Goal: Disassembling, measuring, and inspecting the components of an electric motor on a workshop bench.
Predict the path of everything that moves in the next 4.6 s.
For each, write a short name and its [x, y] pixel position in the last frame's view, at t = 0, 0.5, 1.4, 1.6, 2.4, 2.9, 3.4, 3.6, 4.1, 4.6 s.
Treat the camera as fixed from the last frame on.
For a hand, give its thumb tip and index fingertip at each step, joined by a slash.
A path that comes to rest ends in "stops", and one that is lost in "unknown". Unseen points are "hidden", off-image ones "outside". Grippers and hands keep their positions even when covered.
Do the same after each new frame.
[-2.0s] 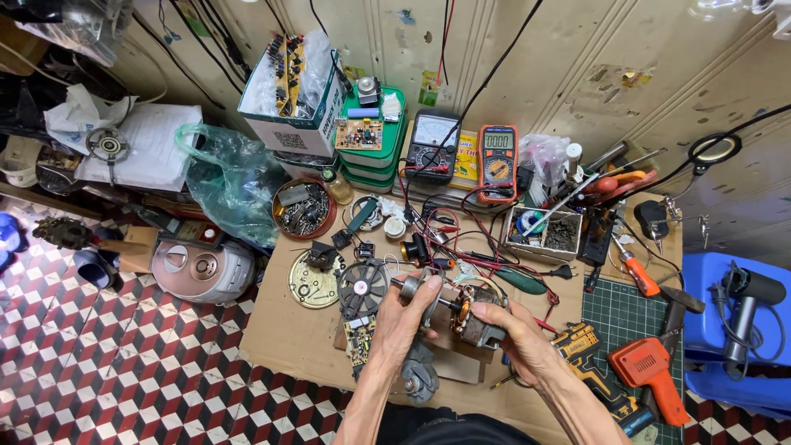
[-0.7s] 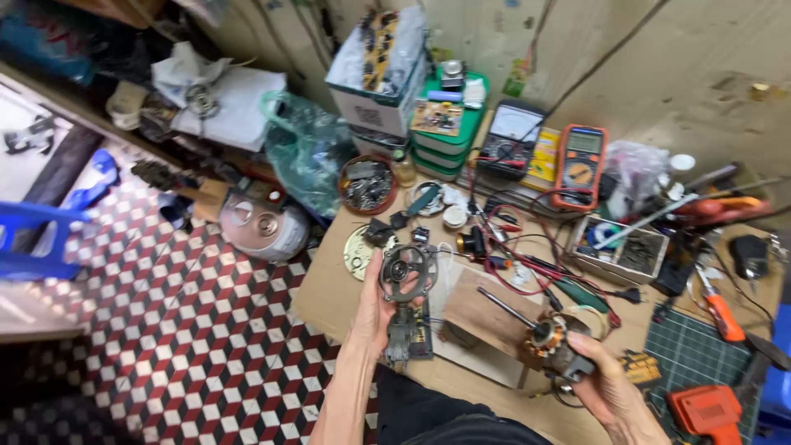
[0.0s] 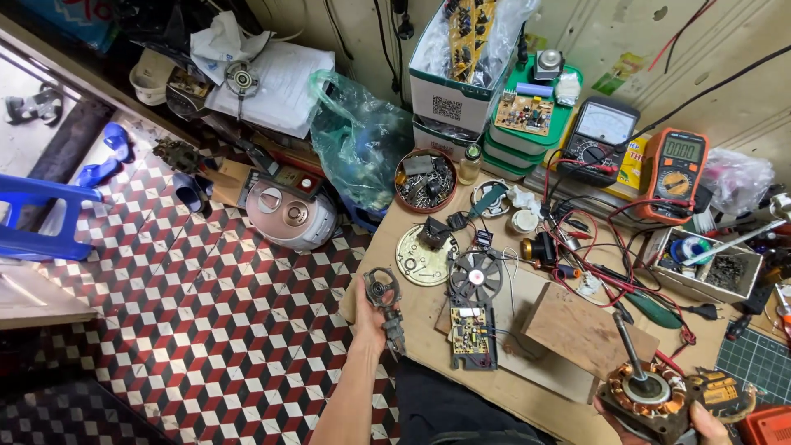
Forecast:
gray motor end cover with gearbox: [386, 304] [390, 293] [404, 306] [411, 298] stops
motor stator with copper windings: [646, 398] [596, 389] [614, 399] [627, 406] [635, 391] [653, 380] [649, 364] [646, 357] [644, 353] [638, 357]
motor rotor with steel shaft: [643, 383] [601, 377] [606, 383] [621, 393] [606, 368] [618, 358] [608, 346] [609, 343] [594, 332] [557, 328]
left hand: [358, 277]/[388, 286] [377, 273]/[384, 275] [373, 286]/[377, 292] [372, 287]/[375, 293] [557, 305]/[567, 293] [558, 310]/[567, 310] [543, 295]/[544, 307] [547, 296]/[551, 302] [520, 284]/[521, 288] [480, 281]/[484, 287]
right hand: [696, 400]/[666, 373] [651, 400]/[621, 364] [663, 419]/[610, 364] [676, 426]/[629, 372] [649, 394]/[628, 368] [656, 378]/[633, 357] [639, 358]/[614, 338] [643, 352]/[616, 334] [640, 347]/[611, 332] [655, 359]/[625, 336]

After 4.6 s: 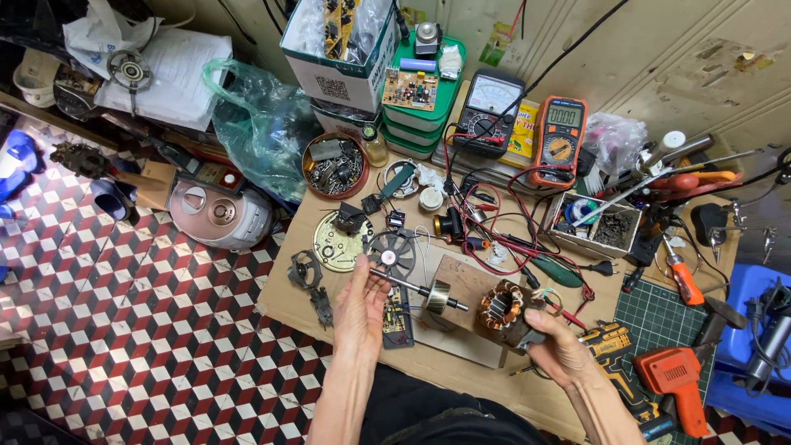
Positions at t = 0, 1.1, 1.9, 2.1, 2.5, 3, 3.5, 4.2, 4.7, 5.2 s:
motor stator with copper windings: [510, 314] [484, 300] [475, 302] stops
motor rotor with steel shaft: [438, 297] [411, 312] [394, 293] [390, 292] [377, 292] [322, 292] [305, 289] [320, 292] [325, 291] [322, 285]
left hand: [361, 261]/[370, 266] [334, 285]/[342, 290] [312, 277]/[323, 278] [308, 274]/[320, 274] [290, 264]/[304, 264] [236, 257]/[271, 256] [289, 283]/[312, 279] [299, 285]/[319, 284] [306, 285]/[327, 279] [307, 276]/[328, 276]
right hand: [530, 315]/[513, 297] [469, 326]/[495, 268] [469, 339]/[494, 267] [490, 345]/[527, 273] [403, 343]/[434, 282] [312, 315]/[336, 275] [303, 313]/[334, 278] [341, 320]/[349, 303] [346, 318]/[353, 300] [337, 310]/[346, 291]

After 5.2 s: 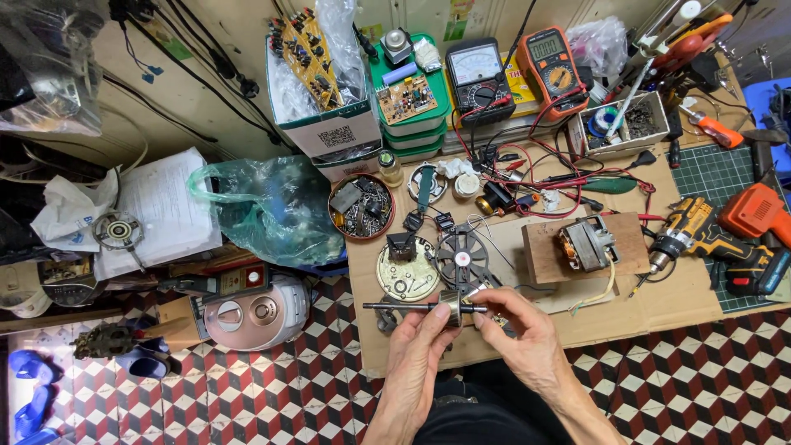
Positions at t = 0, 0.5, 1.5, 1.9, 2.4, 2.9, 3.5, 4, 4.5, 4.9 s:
motor rotor with steel shaft: [450, 308] [444, 306] [354, 345] [360, 346] [366, 343] [367, 340] [378, 336] [376, 343] [401, 329] [420, 310]
left hand: [439, 307]/[447, 298] [435, 306]/[439, 296] [344, 348]/[353, 344] [351, 348]/[360, 344] [356, 344]/[364, 340] [357, 341]/[367, 335] [366, 336]/[374, 324] [366, 342]/[378, 336] [394, 327]/[398, 323] [414, 310]/[415, 308]
right hand: [476, 323]/[473, 302] [477, 318]/[473, 302] [421, 284]/[424, 279] [420, 282]/[422, 276] [427, 295]/[430, 292] [421, 306]/[419, 301] [417, 334]/[412, 323] [440, 328]/[438, 320] [546, 333]/[551, 320] [662, 270]/[669, 259]

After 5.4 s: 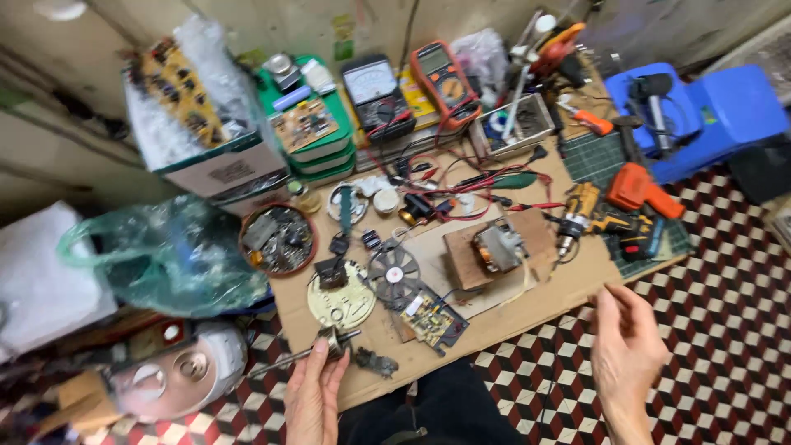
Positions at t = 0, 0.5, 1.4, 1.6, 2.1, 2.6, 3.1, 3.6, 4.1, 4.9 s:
motor rotor with steel shaft: [330, 342] [287, 364] [387, 321] [401, 317] [401, 372] [328, 390] [264, 392] [249, 408] [251, 415] [293, 375]
left hand: [322, 343]/[328, 341] [273, 373]/[283, 372] [378, 325]/[383, 321] [389, 327]/[393, 323] [393, 385]/[390, 377] [315, 409]/[320, 397] [247, 399]/[261, 402] [235, 411]/[249, 411] [236, 418]/[251, 416] [280, 376]/[293, 375]
right hand: [594, 300]/[599, 286] [465, 330]/[462, 321] [584, 260]/[578, 254] [584, 226]/[577, 219] [552, 236]/[544, 232] [495, 349]/[487, 335] [352, 318]/[351, 307] [349, 311]/[345, 299] [349, 306]/[352, 303] [376, 319]/[367, 310]

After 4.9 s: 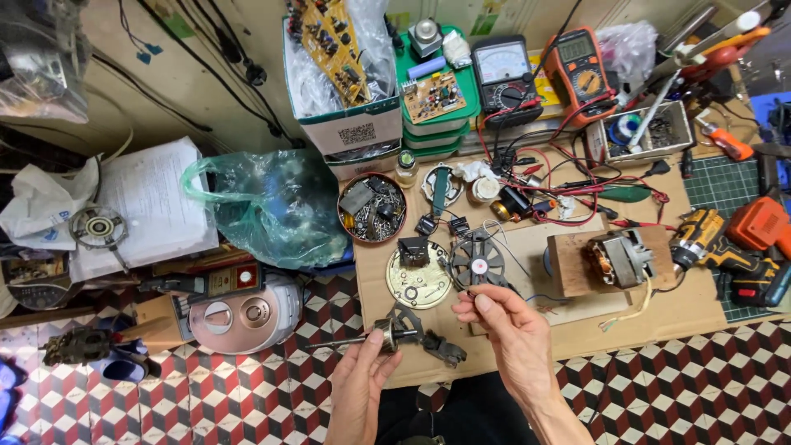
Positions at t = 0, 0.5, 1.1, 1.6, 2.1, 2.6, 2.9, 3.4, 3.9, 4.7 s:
motor rotor with steel shaft: [384, 336] [399, 329] [399, 332] [394, 332] [360, 354] [351, 362] [355, 362] [356, 360] [361, 356] [371, 348]
small dark washer: [471, 294] [489, 292] [486, 298] [484, 295] hidden hidden hidden hidden hidden [434, 285]
left hand: [374, 335]/[383, 336] [388, 328]/[395, 331] [387, 329]/[398, 333] [382, 330]/[393, 330] [348, 353]/[359, 354] [339, 362]/[347, 362] [345, 361]/[351, 361] [346, 360]/[353, 360] [350, 355]/[360, 355] [360, 344]/[370, 348]
right hand: [484, 302]/[473, 291] [500, 301]/[491, 286] [497, 306]/[490, 296] [496, 303]/[487, 294] [436, 281]/[433, 282] [438, 279]/[436, 277] [427, 279]/[433, 278] [428, 279]/[432, 279] [432, 284]/[430, 278] [442, 284]/[436, 283]

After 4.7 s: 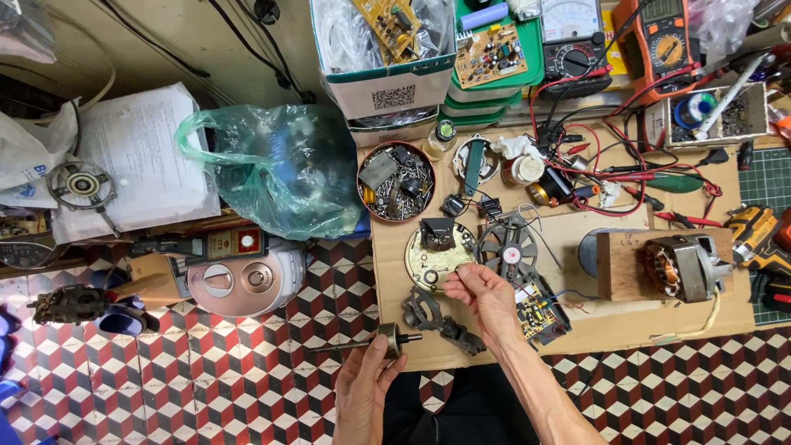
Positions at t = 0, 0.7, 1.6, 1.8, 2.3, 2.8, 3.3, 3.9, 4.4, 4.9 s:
motor rotor with steel shaft: [388, 340] [404, 341] [397, 343] [399, 343] [435, 321] [441, 316] [431, 328] [381, 358] stops
small dark washer: [456, 272] [468, 277] [463, 275] [478, 285] [582, 296] [594, 293] [529, 280] hidden hidden hidden
left hand: [378, 337]/[386, 339] [394, 338]/[404, 337] [387, 341]/[397, 338] [389, 341]/[399, 336] [430, 319]/[433, 313] [435, 315]/[435, 305] [421, 325]/[429, 316] [368, 358]/[381, 357] [374, 354]/[386, 358] [369, 355]/[382, 353]
right hand: [465, 271]/[458, 269] [478, 282]/[475, 272] [475, 284]/[469, 273] [490, 289]/[483, 281] [601, 310]/[584, 293] [609, 311]/[603, 286] [539, 290]/[533, 277] [452, 265]/[449, 264] [447, 276]/[446, 266] [435, 280]/[430, 253]

